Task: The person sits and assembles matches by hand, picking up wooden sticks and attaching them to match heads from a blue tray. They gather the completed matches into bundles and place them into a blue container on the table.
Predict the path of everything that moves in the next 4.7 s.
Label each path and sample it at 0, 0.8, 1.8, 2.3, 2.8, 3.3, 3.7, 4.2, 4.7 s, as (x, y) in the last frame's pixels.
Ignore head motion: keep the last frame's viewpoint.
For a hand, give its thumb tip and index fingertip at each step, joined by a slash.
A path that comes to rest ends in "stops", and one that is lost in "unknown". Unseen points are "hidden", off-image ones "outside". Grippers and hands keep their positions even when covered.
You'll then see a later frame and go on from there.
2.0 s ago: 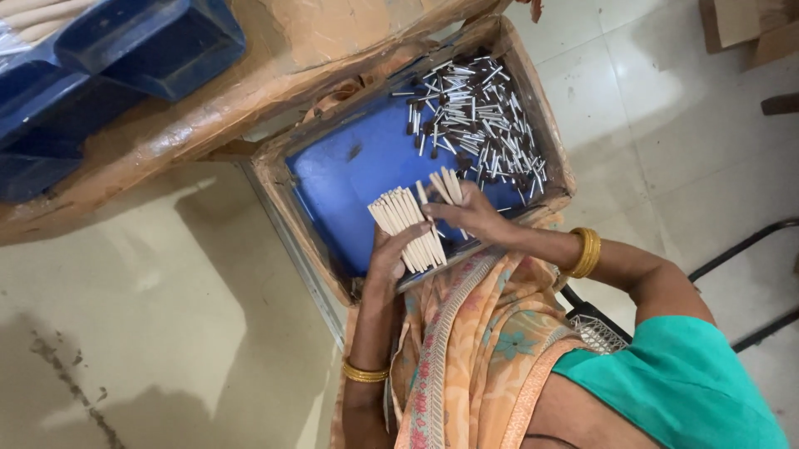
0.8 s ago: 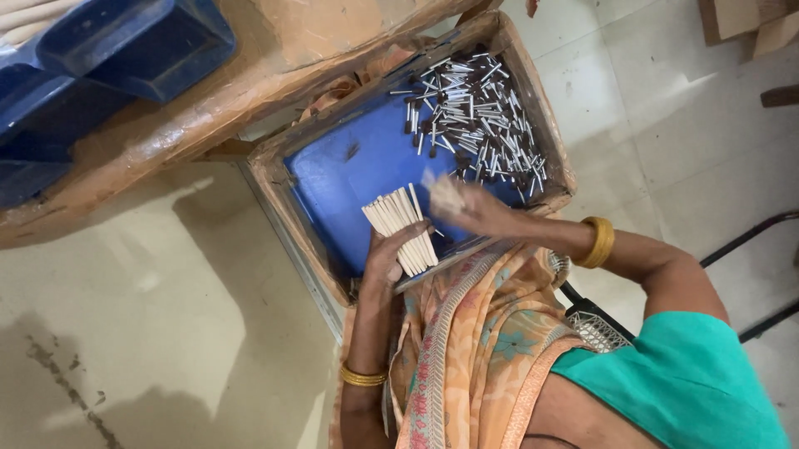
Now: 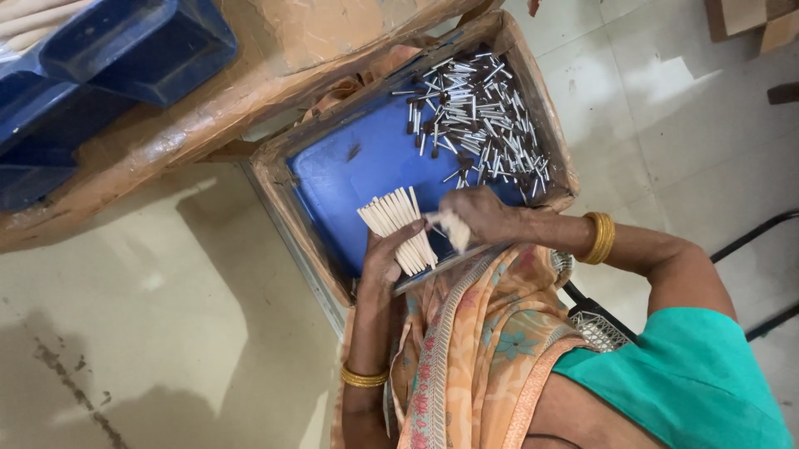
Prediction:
bundle of wooden sticks: (454, 228) (442, 194) (448, 200) (447, 196) (465, 195) (454, 237) (448, 185) (472, 194) (451, 194)
left hand: (419, 226)/(410, 207) (430, 223)/(420, 206) (429, 225)/(422, 205) (422, 224)/(417, 206) (424, 221)/(419, 207) (416, 221)/(412, 208) (430, 218)/(420, 200) (426, 216)/(426, 204) (429, 222)/(423, 207)
right hand: (442, 226)/(435, 212) (421, 217)/(425, 206) (428, 204)/(427, 200) (430, 220)/(430, 208) (452, 207)/(451, 197) (454, 248)/(428, 238) (431, 204)/(435, 198) (464, 202)/(461, 194) (437, 225)/(432, 211)

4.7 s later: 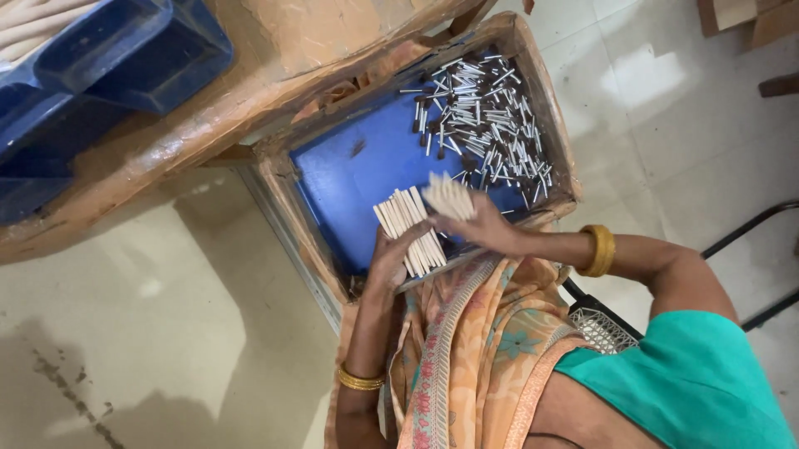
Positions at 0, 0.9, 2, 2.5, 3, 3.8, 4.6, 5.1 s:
bundle of wooden sticks: (449, 200) (449, 246) (449, 245) (462, 235) (437, 204) (442, 202) (452, 232) (439, 204)
left hand: (427, 226)/(421, 210) (416, 223)/(412, 209) (414, 246)/(413, 206) (418, 242)/(417, 212) (420, 238)/(410, 211) (416, 226)/(413, 205) (417, 241)/(414, 209) (428, 235)/(419, 208)
right hand: (434, 231)/(430, 216) (458, 243)/(425, 243) (459, 243)/(427, 241) (456, 229)/(430, 235) (419, 223)/(416, 204) (427, 222)/(418, 204) (443, 233)/(421, 234) (419, 224)/(423, 193)

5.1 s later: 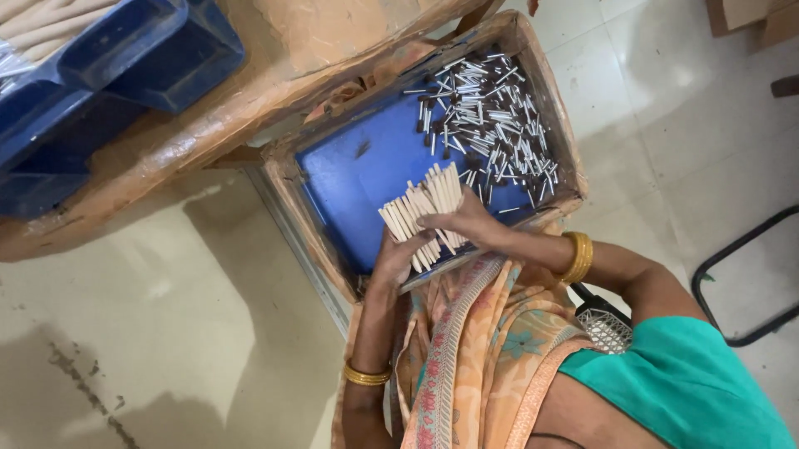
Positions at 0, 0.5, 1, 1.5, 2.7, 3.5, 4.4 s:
bundle of wooden sticks: (408, 228) (405, 235) (392, 225) (407, 229) (404, 229) (399, 234) (434, 222)
bundle of wooden sticks: (444, 202) (468, 202) (442, 250) (471, 190) (456, 236) (446, 235) (469, 196)
left hand: (434, 233)/(425, 207) (422, 242)/(425, 206) (422, 245)/(420, 204) (431, 233)/(424, 189) (427, 233)/(432, 199) (411, 241)/(421, 202) (433, 222)/(433, 196)
right hand: (424, 222)/(428, 191) (460, 227)/(459, 193) (458, 263)/(428, 238) (452, 212)/(449, 189) (458, 232)/(437, 232) (452, 233)/(429, 236) (448, 218)/(448, 189)

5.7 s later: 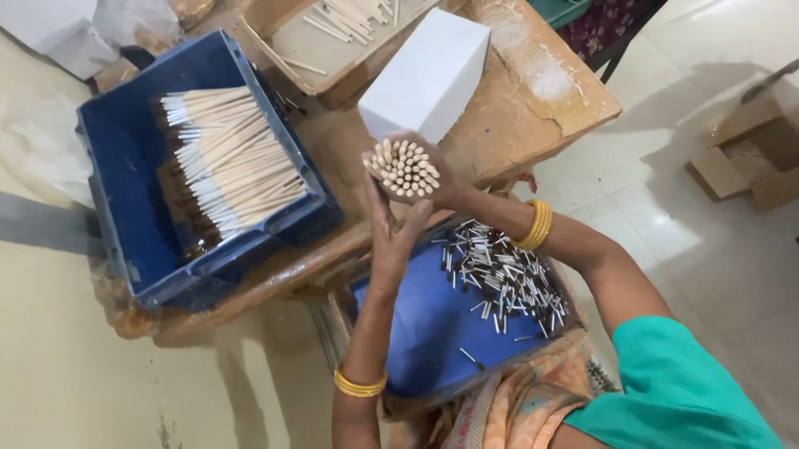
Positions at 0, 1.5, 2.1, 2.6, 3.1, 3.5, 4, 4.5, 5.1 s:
bundle of wooden sticks: (403, 168) (434, 188) (510, 118) (501, 93) (519, 63) (459, 31) (450, 46) (465, 33) (516, 14)
white cardboard box cover: (426, 77) (426, 77) (426, 77) (436, 63) (355, 44) (368, 43) (339, 39) (365, 44) (367, 44)
left hand: (419, 203)/(370, 159) (435, 186)/(435, 150) (452, 164)/(408, 148) (423, 114)/(366, 80) (334, 111)/(342, 105) (341, 112)/(353, 105) (333, 111)/(344, 103) (347, 111)/(357, 106) (349, 113)/(359, 105)
right hand: (390, 205)/(379, 177) (446, 277)/(432, 269) (484, 150)/(486, 143) (472, 94)/(483, 79) (497, 52)/(508, 41) (437, 21)/(449, 12) (422, 43)/(435, 32) (447, 12)/(454, 7) outside

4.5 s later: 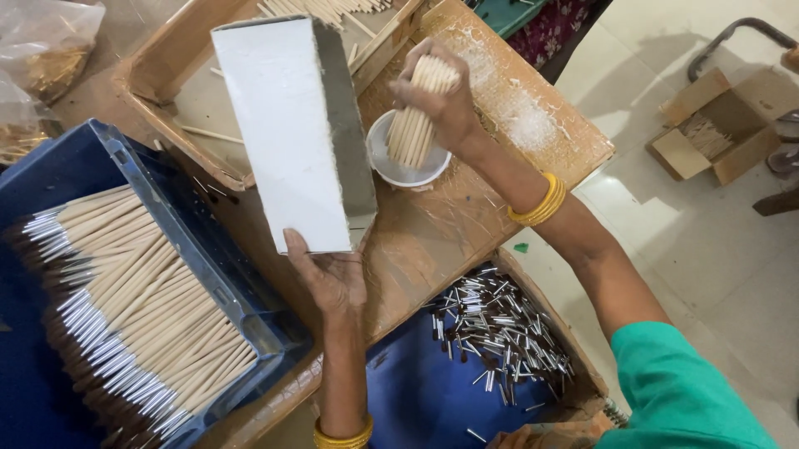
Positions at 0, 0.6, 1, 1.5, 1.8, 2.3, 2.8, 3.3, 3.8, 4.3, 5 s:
bundle of wooden sticks: (421, 112) (480, 80) (412, 132) (436, 99) (499, 47) (499, 51) (582, 105) (596, 144) (600, 178) (468, 388) (450, 439)
white cardboard box cover: (293, 135) (295, 137) (312, 132) (299, 133) (350, 138) (397, 163) (386, 157) (378, 159) (380, 166) (380, 166) hidden
left hand: (286, 238)/(299, 209) (289, 239)/(301, 209) (299, 233)/(310, 207) (296, 238)/(303, 213) (335, 230)/(287, 211) (414, 247)/(349, 202) (403, 233)/(339, 197) (400, 230)/(334, 203) (457, 292)/(445, 278) (456, 401)/(488, 384) outside/(465, 438)
right hand: (393, 91)/(401, 81) (479, 29)/(479, 25) (378, 128)/(390, 115) (417, 69)/(429, 58) outside (481, 24)/(499, 12) (557, 79)/(568, 66) (565, 122)/(582, 108) (580, 151)/(596, 139) outside/(415, 427) (499, 385)/(490, 375)

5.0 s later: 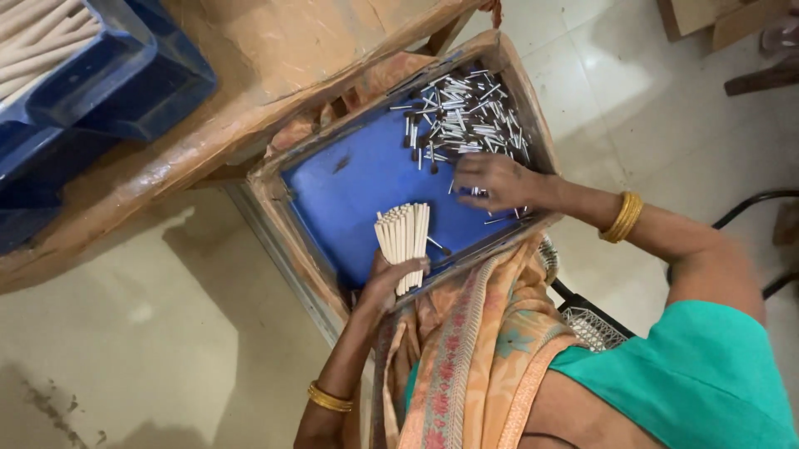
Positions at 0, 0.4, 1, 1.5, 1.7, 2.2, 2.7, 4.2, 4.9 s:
bundle of wooden sticks: (403, 244) (373, 234) (384, 245) (359, 242) (352, 237) (346, 242) (366, 246) (355, 251) (357, 241)
dark-tipped head with metal sleeve: hidden hidden (430, 182) (365, 186) (369, 182) (371, 187) (326, 233) (307, 221) (306, 216)
dark-tipped head with metal sleeve: hidden hidden hidden hidden hidden hidden (405, 174) (352, 199) hidden
left hand: (421, 261)/(418, 245) (402, 247)/(395, 233) (413, 260)/(411, 243) (388, 248)/(375, 235) (379, 242)/(368, 237) (377, 247)/(361, 232) (397, 259)/(394, 238) (388, 257)/(353, 236) (388, 248)/(363, 228)
right hand: (464, 197)/(457, 187) (439, 163)/(422, 152) (430, 181)/(423, 190) (428, 163)/(409, 159) (423, 134)/(412, 126) (419, 118)/(411, 112) (405, 167)/(401, 173) (683, 90)/(686, 74) (457, 145)/(426, 135)

